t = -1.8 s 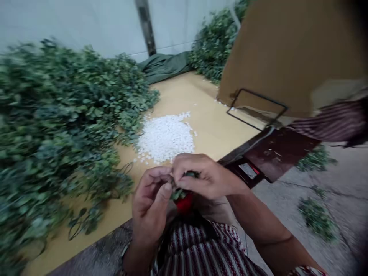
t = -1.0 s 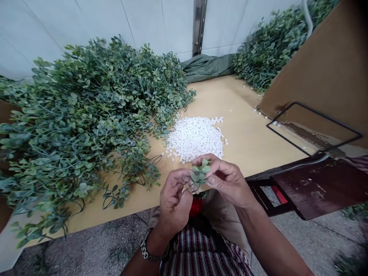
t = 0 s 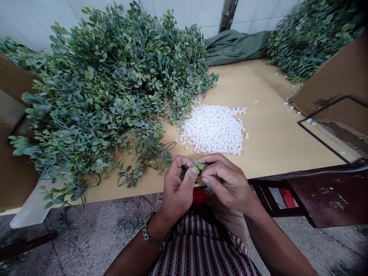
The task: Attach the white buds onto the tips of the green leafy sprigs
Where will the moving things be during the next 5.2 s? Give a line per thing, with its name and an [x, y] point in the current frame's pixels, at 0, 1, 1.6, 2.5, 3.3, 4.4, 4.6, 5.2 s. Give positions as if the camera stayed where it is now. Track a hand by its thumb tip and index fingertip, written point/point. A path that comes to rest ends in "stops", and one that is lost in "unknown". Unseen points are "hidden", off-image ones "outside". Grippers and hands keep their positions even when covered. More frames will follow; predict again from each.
small white bud: hidden [209, 162] [209, 163] [204, 163] [201, 172] [196, 166] [201, 168] [200, 167]
left hand: [196, 166]/[193, 169] [201, 168]/[204, 172] [199, 169]/[203, 175] [199, 165]/[199, 169] [204, 174]/[204, 179] [201, 172]/[202, 174] [204, 172]/[210, 173] [201, 169]/[205, 175]
right hand: [204, 177]/[203, 181] [211, 162]/[212, 165] [211, 165]/[211, 167] [215, 166]/[214, 157] [210, 176]/[206, 177] [212, 166]/[214, 171] stops

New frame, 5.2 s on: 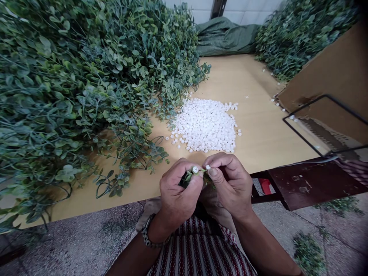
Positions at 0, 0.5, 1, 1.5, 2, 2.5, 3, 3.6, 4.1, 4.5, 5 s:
green leafy sprig: [194, 176] [193, 176] [190, 176] [192, 176] [192, 177] [191, 178] [191, 178] [190, 179] [190, 176] [196, 174] [205, 180]
small white bud: [195, 169] [195, 169] [194, 169] [195, 168] [197, 171] [197, 172] [198, 173] [196, 174] [193, 172] [186, 164] [194, 177]
small white bud: [208, 167] [206, 168] [203, 170] [205, 171] [206, 172] [204, 172] [203, 173] [205, 174] [202, 170] [197, 165] [202, 173]
left hand: [197, 172]/[201, 179] [195, 173]/[199, 180] [193, 174]/[197, 181] [195, 173]/[198, 181] [196, 176]/[201, 183] [195, 175]/[200, 182] [197, 174]/[203, 181] [201, 175]/[204, 180] [199, 173]/[200, 179] [196, 168]/[194, 168] [205, 182]/[204, 170]
right hand: [211, 169]/[211, 172] [209, 170]/[208, 172] [207, 175]/[205, 177] [206, 178]/[206, 181] [209, 177]/[208, 177] [207, 175]/[206, 176] [204, 174]/[207, 180] [206, 178]/[209, 170] [204, 175]/[199, 168] [225, 175]/[226, 150] [219, 179]/[216, 177]

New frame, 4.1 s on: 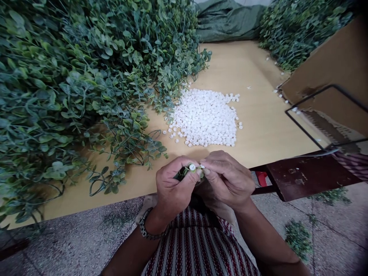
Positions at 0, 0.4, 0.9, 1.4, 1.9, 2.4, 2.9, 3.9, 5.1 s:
green leafy sprig: [189, 172] [196, 170] [205, 176] [204, 178] [189, 169] [190, 164] [194, 167] stops
small white bud: [192, 167] [184, 159] [193, 173] [196, 179] [179, 163] [187, 162] [193, 165] [199, 167] [200, 166]
small white bud: hidden hidden hidden hidden hidden hidden [227, 156] [214, 161] [211, 164]
left hand: [199, 168]/[200, 174] [196, 163]/[193, 164] [205, 178]/[204, 166] [213, 176]/[222, 173] [195, 161]/[193, 166] [199, 161]/[198, 161] [204, 165]/[206, 166] [204, 165]/[209, 171] [202, 166]/[207, 171]
right hand: [204, 171]/[199, 164] [226, 170]/[229, 144] [219, 175]/[217, 173] [212, 173]/[215, 180] [238, 153]/[232, 151] [238, 144]/[232, 147] [229, 159]/[230, 159] [215, 165]/[215, 164] [212, 167]/[211, 165]

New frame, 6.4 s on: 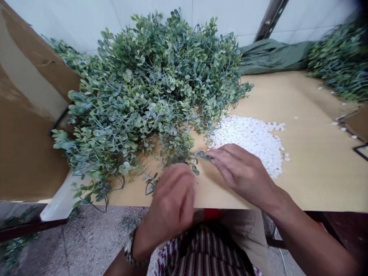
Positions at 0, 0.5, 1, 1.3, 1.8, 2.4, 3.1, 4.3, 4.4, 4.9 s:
green leafy sprig: [187, 157] [237, 150] [256, 159] [235, 178] [227, 194] [210, 176] [215, 175] [225, 184] stops
small white bud: hidden hidden hidden hidden hidden hidden [240, 178] [250, 183] [249, 183] [245, 184]
left hand: [194, 194]/[203, 193] [182, 164]/[184, 162] [223, 184]/[222, 155] [256, 190]/[252, 189] [260, 209]/[241, 208] [230, 179]/[218, 175] [233, 178]/[225, 177] [246, 189]/[235, 190] [244, 188]/[234, 188] [238, 189]/[233, 189]
right hand: [215, 159]/[205, 155] [277, 151]/[272, 148] [307, 169]/[291, 168] [250, 187]/[251, 182] [250, 201]/[250, 206] [254, 168]/[243, 166] [246, 183]/[241, 182] [251, 184]/[253, 189] [251, 185]/[253, 189] [248, 187]/[249, 190]

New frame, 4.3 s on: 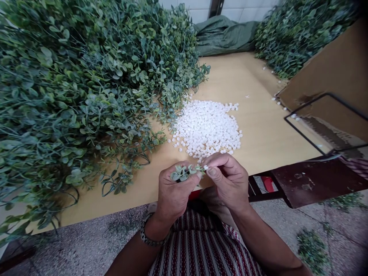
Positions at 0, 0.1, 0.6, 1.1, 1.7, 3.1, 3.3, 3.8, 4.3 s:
green leafy sprig: [186, 172] [186, 172] [186, 173] [186, 174] [187, 176] [189, 176] [180, 176] [184, 173] [186, 176]
small white bud: [206, 167] [206, 167] [203, 169] [204, 170] [202, 171] hidden [202, 189] [204, 199] [206, 201]
left hand: [203, 173]/[194, 176] [202, 173]/[194, 175] [199, 174]/[194, 176] [197, 176]/[195, 177] [197, 178]/[197, 177] [200, 176]/[199, 173] [193, 173]/[193, 174] [194, 168]/[192, 167] [197, 172]/[198, 171]
right hand: [207, 168]/[208, 172] [207, 168]/[208, 172] [206, 170]/[206, 173] [206, 171]/[205, 174] [204, 175]/[202, 174] [206, 178]/[201, 175] [221, 175]/[216, 173] [207, 164]/[203, 167] [211, 167]/[207, 169]

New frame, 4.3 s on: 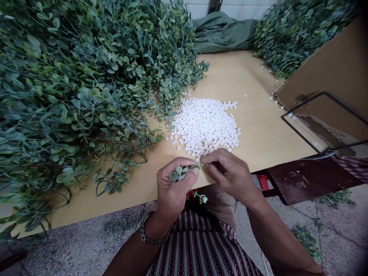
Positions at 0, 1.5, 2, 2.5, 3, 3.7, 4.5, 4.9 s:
green leafy sprig: [185, 174] [188, 177] [188, 178] [180, 175] [187, 175] [195, 177] [196, 180] [195, 180]
small white bud: [205, 199] [210, 191] [210, 194] [204, 199] [206, 196] [208, 201] [208, 208] [208, 207]
small white bud: hidden [205, 167] [204, 169] [196, 164] [199, 168] [204, 174] [211, 182] [210, 183]
left hand: [196, 170]/[197, 169] [195, 174]/[199, 174] [196, 175]/[200, 178] [191, 169]/[190, 166] [193, 171]/[189, 173] [199, 171]/[197, 179] [196, 170]/[198, 175] [197, 170]/[199, 176]
right hand: [209, 165]/[206, 167] [206, 171]/[209, 167] [206, 173]/[204, 171] [215, 167]/[212, 161] [203, 163]/[198, 167] [210, 168]/[209, 169] [204, 166]/[205, 169] [203, 165]/[205, 170]

